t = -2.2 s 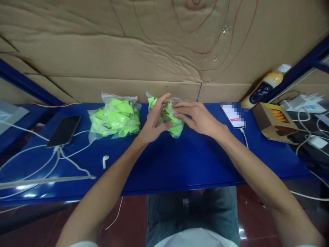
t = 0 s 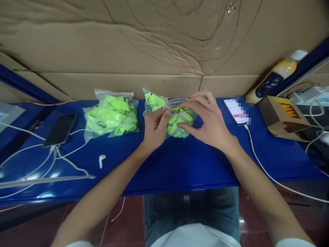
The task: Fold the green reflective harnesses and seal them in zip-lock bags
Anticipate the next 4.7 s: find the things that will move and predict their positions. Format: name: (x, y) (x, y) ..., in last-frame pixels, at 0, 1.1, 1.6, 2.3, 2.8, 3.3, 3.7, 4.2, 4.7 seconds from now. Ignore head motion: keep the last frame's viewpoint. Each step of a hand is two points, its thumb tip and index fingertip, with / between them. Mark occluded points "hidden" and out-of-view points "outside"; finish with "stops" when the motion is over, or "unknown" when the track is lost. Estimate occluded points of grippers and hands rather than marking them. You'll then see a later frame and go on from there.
clear zip-lock bag: (179, 121) (179, 122) (176, 123) (174, 122) (173, 122) (175, 122) stops
green reflective harness with black buckle: (179, 123) (179, 126) (176, 125) (173, 122) (173, 124) (175, 123) stops
right hand: (179, 125)/(178, 113) (173, 122)/(177, 123) (171, 129)/(160, 120) (163, 123)/(163, 125) (165, 121)/(165, 118) (179, 101)/(182, 102) (186, 100)/(190, 102) (191, 105)/(192, 107) (190, 105)/(192, 107)

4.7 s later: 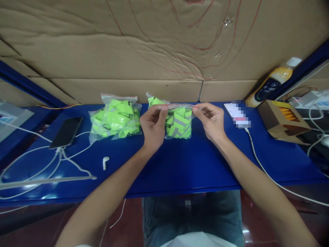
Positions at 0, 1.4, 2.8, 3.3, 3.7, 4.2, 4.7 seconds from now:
clear zip-lock bag: (178, 122) (178, 126) (180, 127) (179, 126) (179, 120) (193, 112) (188, 113)
green reflective harness with black buckle: (178, 123) (178, 127) (180, 129) (179, 127) (178, 121) (193, 112) (188, 113)
bagged green harness: (155, 101) (155, 101) (155, 101) (155, 101) (155, 101) (158, 109) (168, 112)
left hand: (167, 107)/(169, 111) (179, 113)/(179, 112) (186, 118)/(177, 122) (177, 111)/(178, 114) (162, 105)/(171, 109) (168, 113)/(160, 102) (168, 109)/(159, 95)
right hand: (192, 108)/(194, 110) (183, 114)/(185, 116) (182, 115)/(185, 115) (183, 114)/(188, 114) (175, 134)/(179, 113) (188, 113)/(199, 102) (183, 121)/(192, 102)

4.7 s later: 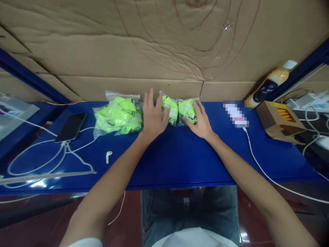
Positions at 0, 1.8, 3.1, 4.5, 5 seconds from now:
clear zip-lock bag: (188, 111) (192, 111) (207, 109) (175, 116) (183, 123)
green reflective harness with black buckle: (188, 111) (192, 111) (207, 109) (174, 117) (182, 123)
bagged green harness: (169, 109) (174, 107) (186, 104) (190, 103) (190, 103)
bagged green harness: (123, 106) (157, 112) (168, 107) (172, 103) (172, 103)
bagged green harness: (124, 122) (138, 115) (151, 110) stops
bagged green harness: (104, 119) (110, 115) (131, 111) stops
left hand: (169, 106)/(161, 94) (148, 100)/(139, 93) (182, 118)/(178, 103) (177, 115)/(175, 109) (183, 121)/(184, 106)
right hand: (183, 119)/(192, 101) (180, 122)/(187, 102) (190, 120)/(179, 111) (197, 115)/(199, 104) (193, 120)/(198, 119)

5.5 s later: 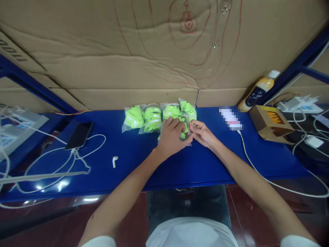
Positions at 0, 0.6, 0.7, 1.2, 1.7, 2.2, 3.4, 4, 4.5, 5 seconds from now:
clear zip-lock bag: (180, 133) (183, 140) (184, 140) (179, 127) (181, 132) (174, 132) (183, 121) (185, 121) (179, 121) (174, 133)
green reflective harness with black buckle: (182, 130) (180, 128) (180, 128) (178, 126) (184, 130) (174, 130) (182, 121) (188, 121) (218, 102) (201, 109)
left hand: (191, 133)/(183, 134) (184, 130)/(182, 136) (184, 132)/(181, 137) (171, 120)/(170, 128) (179, 126)/(178, 132) (187, 131)/(188, 132) (172, 116)/(171, 121) (170, 115)/(172, 124) (166, 113)/(164, 116) (172, 121)/(166, 106)
right hand: (190, 127)/(191, 130) (186, 132)/(187, 133) (185, 132)/(186, 133) (189, 127)/(191, 129) (183, 131)/(188, 130) (182, 128)/(187, 134) (190, 129)/(189, 125) (191, 126)/(194, 120) (221, 103)/(222, 106) (206, 110)/(208, 108)

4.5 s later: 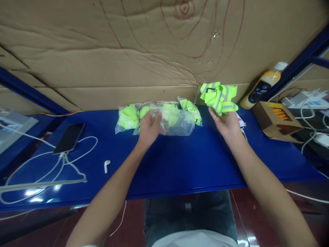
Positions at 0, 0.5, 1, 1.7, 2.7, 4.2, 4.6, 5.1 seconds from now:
clear zip-lock bag: (176, 120) (169, 137) stops
green reflective harness with black buckle: (219, 98) (201, 106) (180, 117) (180, 91) (173, 96) (176, 94) (177, 92) (172, 93)
left hand: (162, 111)/(161, 115) (168, 121)/(161, 104) (171, 116)/(163, 102) (175, 83)/(167, 68) unknown
right hand: (222, 100)/(223, 103) (206, 107)/(208, 106) (184, 131)/(184, 116) (181, 95)/(186, 86) (186, 105)/(180, 96) (180, 87)/(186, 80) (181, 88)/(182, 67) (190, 64)/(201, 81)

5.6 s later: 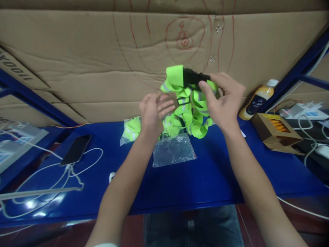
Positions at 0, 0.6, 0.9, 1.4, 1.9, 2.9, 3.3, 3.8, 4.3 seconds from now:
green reflective harness with black buckle: (190, 98) (192, 108) (196, 102) (213, 89) (204, 98) (192, 122) (193, 121) (195, 116) (195, 117)
left hand: (160, 86)/(157, 96) (178, 100)/(170, 98) (172, 89)/(172, 103) (179, 103)/(169, 98) (185, 100)/(180, 83) (183, 107)/(176, 106) (186, 110)/(181, 100) (192, 110)/(190, 96) (194, 110)/(193, 95)
right hand: (201, 81)/(196, 83) (201, 84)/(198, 85) (214, 78)/(210, 76) (256, 58)/(251, 54) (226, 70)/(224, 66) (191, 112)/(186, 101) (190, 109)/(186, 101) (190, 114)/(187, 88) (190, 115)/(188, 88)

